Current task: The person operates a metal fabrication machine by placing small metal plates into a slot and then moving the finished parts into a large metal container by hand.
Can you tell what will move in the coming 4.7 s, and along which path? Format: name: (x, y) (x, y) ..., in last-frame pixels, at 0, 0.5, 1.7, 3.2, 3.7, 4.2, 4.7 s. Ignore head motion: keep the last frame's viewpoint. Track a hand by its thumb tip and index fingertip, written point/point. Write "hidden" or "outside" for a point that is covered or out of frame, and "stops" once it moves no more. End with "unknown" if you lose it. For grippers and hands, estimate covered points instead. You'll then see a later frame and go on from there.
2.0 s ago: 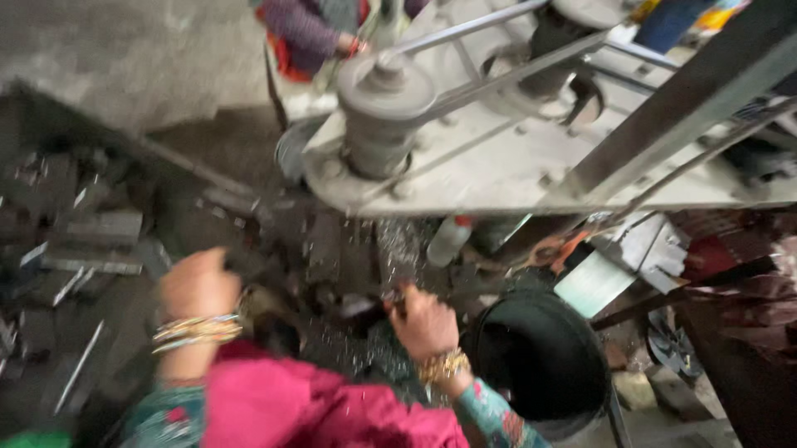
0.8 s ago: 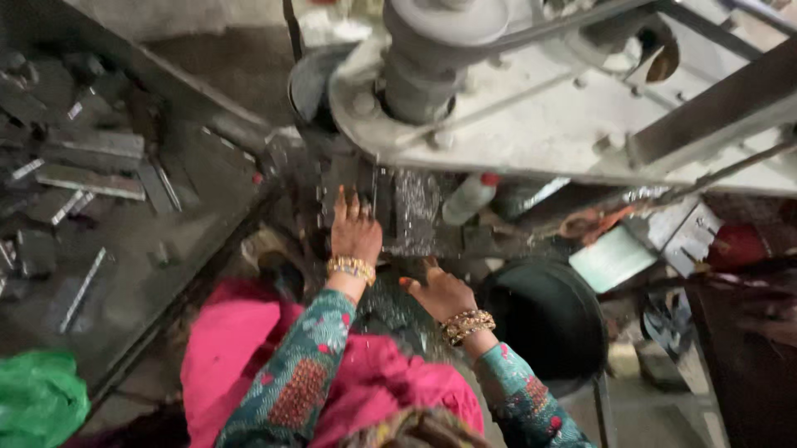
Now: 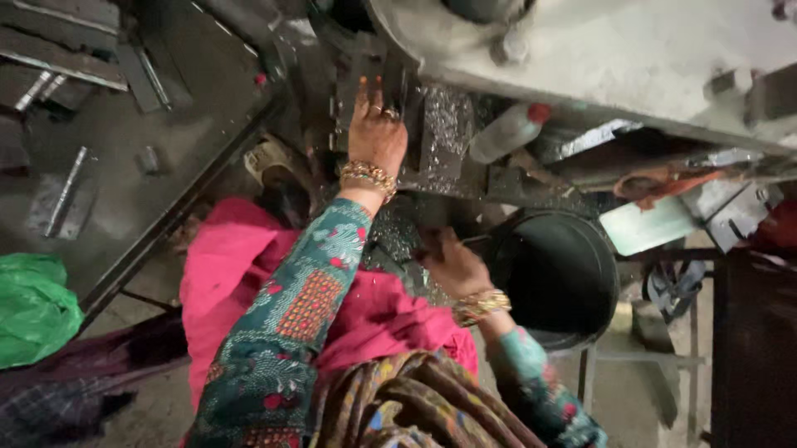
steel hinge: (377, 85) (381, 78) (395, 166) (378, 145) (384, 134) (384, 116) (380, 91)
machine lever handle: (433, 239) (431, 236) (453, 192) (427, 253) (422, 253) (427, 249) (440, 256)
left hand: (398, 126)/(391, 120) (394, 106)/(395, 83) (382, 176)/(404, 163) (386, 167)/(387, 151) (394, 166)/(388, 161) (397, 138)/(392, 126) (397, 127)/(406, 102)
right hand: (416, 249)/(437, 230) (416, 250)/(438, 226) (444, 196)/(466, 178) (416, 272)/(422, 257) (413, 277)/(438, 266) (414, 268)/(429, 249) (421, 275)/(439, 263)

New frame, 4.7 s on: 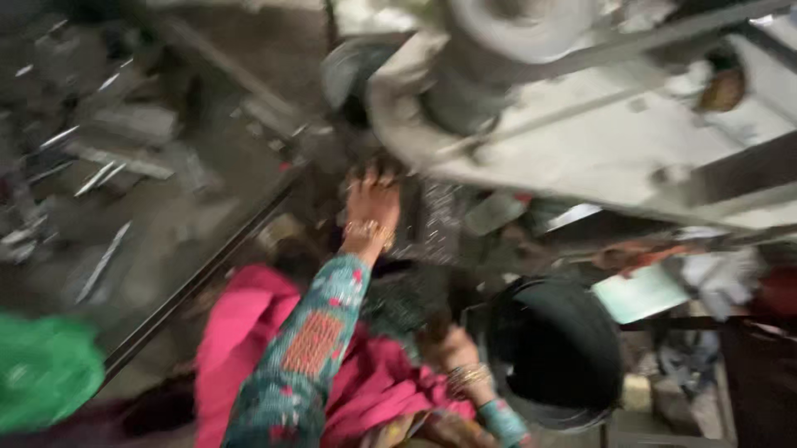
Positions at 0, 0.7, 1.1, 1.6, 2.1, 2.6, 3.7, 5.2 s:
steel hinge: (189, 168) (177, 180) (282, 199) (386, 247) (382, 216) (386, 208) (390, 241) (389, 203)
machine lever handle: (436, 321) (445, 279) (444, 276) (431, 271) (430, 298) (435, 303) (450, 266) (429, 304)
left hand: (393, 203)/(401, 182) (194, 193)/(163, 184) (270, 216)/(268, 193) (387, 267)/(385, 256) (383, 230)/(381, 221) (390, 223)/(392, 205) (397, 270)/(384, 247) (392, 230)/(386, 229)
right hand: (417, 341)/(435, 329) (433, 289)/(449, 266) (435, 281)/(450, 270) (412, 281)/(434, 256) (419, 309)/(438, 294) (420, 320)/(430, 303) (430, 269)/(465, 244) (409, 324)/(430, 307)

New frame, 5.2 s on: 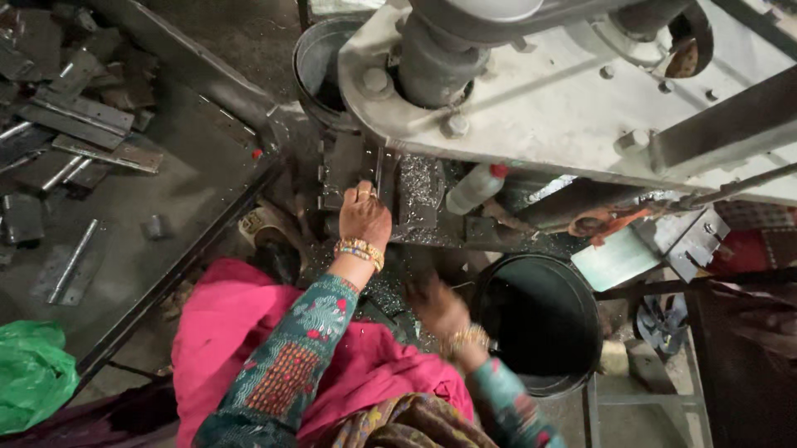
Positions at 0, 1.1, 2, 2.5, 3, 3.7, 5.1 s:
steel hinge: (225, 122) (225, 122) (238, 150) (222, 191) (360, 210) (364, 227) (362, 209)
machine lever handle: (421, 284) (426, 309) (443, 254) (443, 261) (421, 249) (414, 255) (416, 307)
left hand: (381, 212)/(375, 212) (382, 182)/(382, 163) (241, 177)/(248, 169) (214, 198)/(214, 199) (344, 208)/(345, 191) (365, 259)/(362, 249) (374, 235)/(371, 223)
right hand: (402, 304)/(422, 287) (416, 321)/(428, 303) (429, 261)/(447, 238) (429, 274)/(449, 249) (406, 257)/(426, 238) (397, 267)/(419, 234) (402, 313)/(422, 300)

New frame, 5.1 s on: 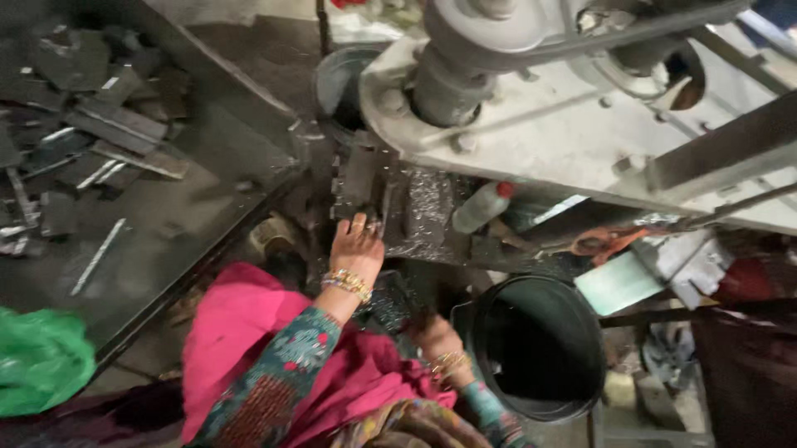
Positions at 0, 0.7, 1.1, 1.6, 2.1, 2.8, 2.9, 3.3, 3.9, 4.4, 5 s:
steel hinge: (371, 214) (377, 186) (371, 178) (372, 179) (394, 197) (381, 202) (378, 204) (379, 187) (375, 179) (375, 187) hidden
machine lever handle: (417, 314) (422, 271) (419, 275) (428, 269) (434, 260) (426, 314) (421, 300) (421, 301) (419, 290) (424, 284) (443, 269)
left hand: (379, 241)/(377, 230) (382, 201)/(379, 194) (382, 198)/(377, 197) (379, 207)/(380, 187) (407, 217)/(408, 203) (378, 230)/(377, 224) (376, 230)/(374, 226) (388, 209)/(385, 202) (382, 204)/(379, 202) (386, 212)/(384, 207) (127, 268)/(100, 265)
right hand: (403, 319)/(422, 307) (413, 294)/(431, 279) (414, 295)/(430, 273) (415, 283)/(445, 256) (421, 266)/(450, 244) (411, 327)/(413, 316) (406, 314)/(415, 298) (413, 313)/(435, 293) (408, 299)/(424, 288) (411, 299)/(437, 276) (435, 271)/(453, 246)

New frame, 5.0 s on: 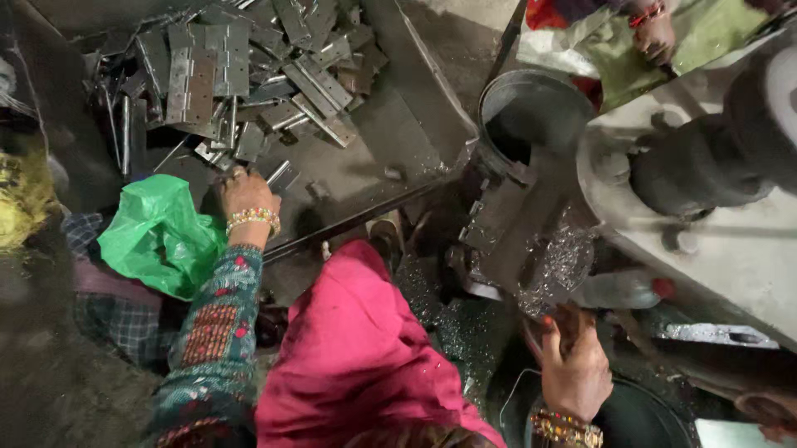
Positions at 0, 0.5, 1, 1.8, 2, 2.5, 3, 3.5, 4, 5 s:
steel hinge: (271, 178) (325, 168) (542, 255) (535, 231) (528, 237) (542, 236) (544, 224) (551, 210) (550, 222) (532, 252)
machine lever handle: (558, 324) (551, 313) (539, 306) (495, 353) (514, 338) (511, 343) (526, 325) (519, 314) (529, 324) (524, 314)
left hand: (271, 189)/(254, 178) (313, 149)/(298, 139) (512, 265)/(510, 250) (505, 245)/(505, 230) (494, 256)/(495, 243) (504, 259)/(497, 249) (506, 247)/(500, 242) (514, 225)/(510, 218) (511, 237)/(519, 214) (497, 263)/(489, 258)
right hand: (549, 322)/(579, 306) (538, 310)/(559, 305) (523, 303)/(552, 288) (491, 363)/(499, 355) (502, 352)/(519, 336) (499, 349)/(517, 337) (516, 343)/(523, 340) (520, 334)/(522, 335) (523, 337)/(527, 337) (517, 333)/(526, 328)

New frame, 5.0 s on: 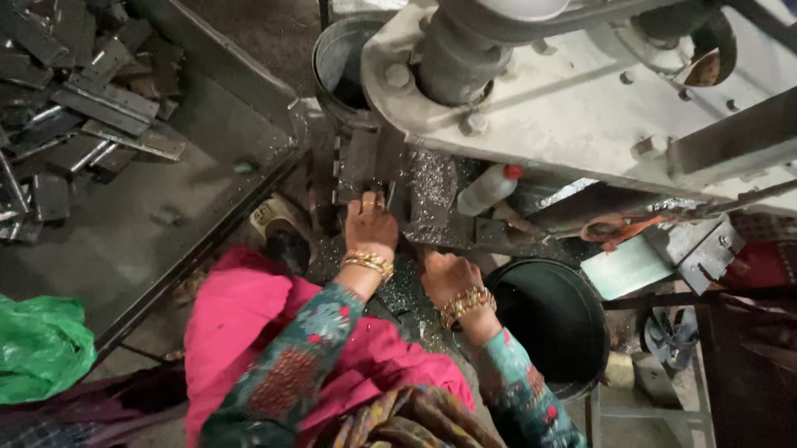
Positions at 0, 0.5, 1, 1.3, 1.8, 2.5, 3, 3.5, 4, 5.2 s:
steel hinge: (382, 199) (384, 184) (390, 170) (387, 178) (387, 173) (385, 178) (387, 162) (377, 153) (398, 193) hidden
machine lever handle: (427, 255) (428, 302) (431, 294) (431, 262) (436, 277) (432, 296) (434, 282) (431, 281) (426, 263) (449, 277)
left hand: (389, 221)/(382, 219) (390, 212)/(384, 212) (396, 211)/(389, 215) (390, 222)/(382, 223) (393, 217)/(385, 220) (390, 212)/(384, 210) (392, 188)/(386, 185) (386, 176)/(390, 149) (395, 215)/(402, 199) (192, 156)/(189, 144)
right hand: (427, 275)/(434, 267) (419, 316)/(431, 303) (423, 301)/(440, 294) (429, 282)/(439, 277) (428, 294)/(437, 285) (427, 298)/(435, 287) (438, 294)/(438, 280) (425, 296)/(429, 283) (425, 280)/(436, 272) (450, 294)/(458, 267)

